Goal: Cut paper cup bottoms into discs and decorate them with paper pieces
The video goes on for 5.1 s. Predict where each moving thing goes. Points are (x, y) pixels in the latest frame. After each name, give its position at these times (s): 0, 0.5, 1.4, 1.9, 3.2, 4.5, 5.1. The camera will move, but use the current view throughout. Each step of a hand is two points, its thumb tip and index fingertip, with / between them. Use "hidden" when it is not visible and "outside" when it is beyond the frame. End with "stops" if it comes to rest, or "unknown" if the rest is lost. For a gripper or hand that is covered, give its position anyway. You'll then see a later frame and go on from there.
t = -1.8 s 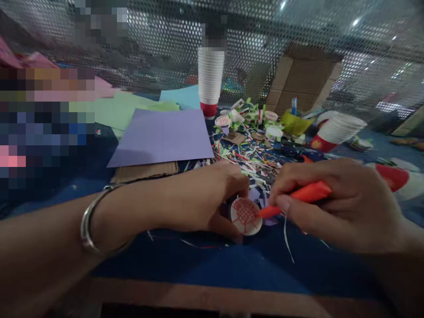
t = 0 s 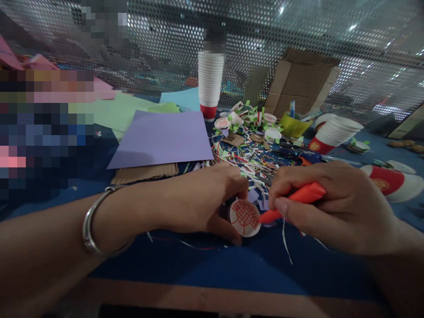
orange-red marker pen: (293, 201) (290, 203) (287, 209) (288, 212) (291, 208) (277, 209) (276, 211)
right hand: (278, 207)/(286, 220) (277, 207)/(283, 222) (275, 214)/(277, 225) (276, 218)/(279, 229) (277, 207)/(280, 223) (265, 217)/(261, 227) (264, 218)/(263, 228)

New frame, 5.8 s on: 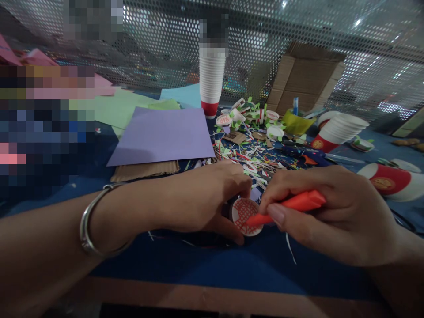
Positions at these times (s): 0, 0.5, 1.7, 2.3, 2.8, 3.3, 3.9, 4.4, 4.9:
orange-red marker pen: (285, 209) (287, 212) (282, 206) (277, 201) (278, 203) (280, 205) (284, 201) (282, 202) (277, 201)
right hand: (275, 215)/(272, 225) (276, 215)/(271, 226) (267, 208)/(265, 220) (267, 203)/(266, 216) (263, 210)/(265, 219) (265, 211)/(267, 222) (270, 202)/(269, 214) (269, 207)/(269, 218) (268, 207)/(264, 215)

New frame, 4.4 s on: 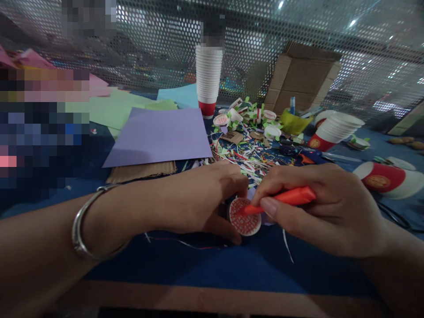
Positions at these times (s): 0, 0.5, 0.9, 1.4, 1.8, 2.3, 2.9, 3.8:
round paper cup bottom with red pattern: (245, 216) (245, 216) (243, 216) (235, 194) (235, 192) (252, 216) (246, 180) (230, 163)
orange-red marker pen: (278, 201) (273, 200) (298, 182) (312, 155) (305, 151) (288, 149) (297, 170) (309, 198)
left hand: (245, 239)/(245, 201) (248, 239)/(246, 204) (247, 243)/(242, 203) (236, 203)/(243, 177) (230, 197)/(247, 173) (256, 235)/(271, 198) (256, 192)/(248, 159) (238, 151)/(232, 131)
right hand: (265, 206)/(265, 217) (264, 207)/(260, 214) (283, 178)/(284, 192) (316, 142)/(308, 148) (307, 142)/(294, 139) (297, 144)/(286, 139) unknown

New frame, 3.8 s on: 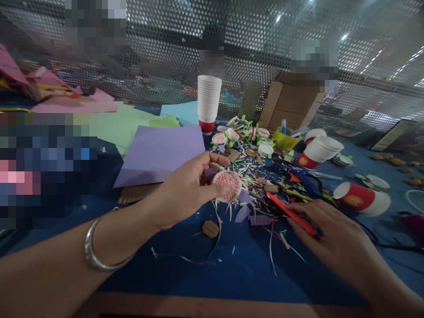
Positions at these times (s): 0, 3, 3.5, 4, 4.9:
round paper cup bottom with red pattern: (227, 185) (237, 217) stops
bright green paper strip: (165, 122) (168, 114) (187, 143) (246, 229) (255, 283)
left hand: (233, 187)/(228, 166) (172, 100)/(164, 97) unknown

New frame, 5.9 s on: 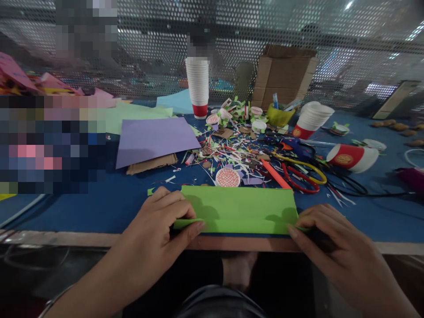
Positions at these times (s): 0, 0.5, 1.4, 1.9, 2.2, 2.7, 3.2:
left hand: (201, 219)/(188, 231) (193, 216)/(188, 227) (189, 221)/(224, 219) (188, 219)/(238, 232) (198, 220)/(238, 233) (222, 249)/(228, 240) (232, 257)/(230, 248)
right hand: (292, 228)/(302, 237) (292, 225)/(299, 235) (289, 229)/(296, 235) (290, 229)/(287, 223) (292, 230)/(286, 223) (278, 252)/(254, 236) (267, 255)/(247, 234)

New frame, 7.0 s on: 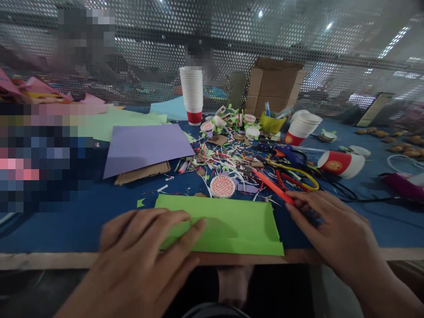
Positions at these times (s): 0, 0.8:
left hand: (188, 250)/(209, 225) (241, 252)/(250, 232)

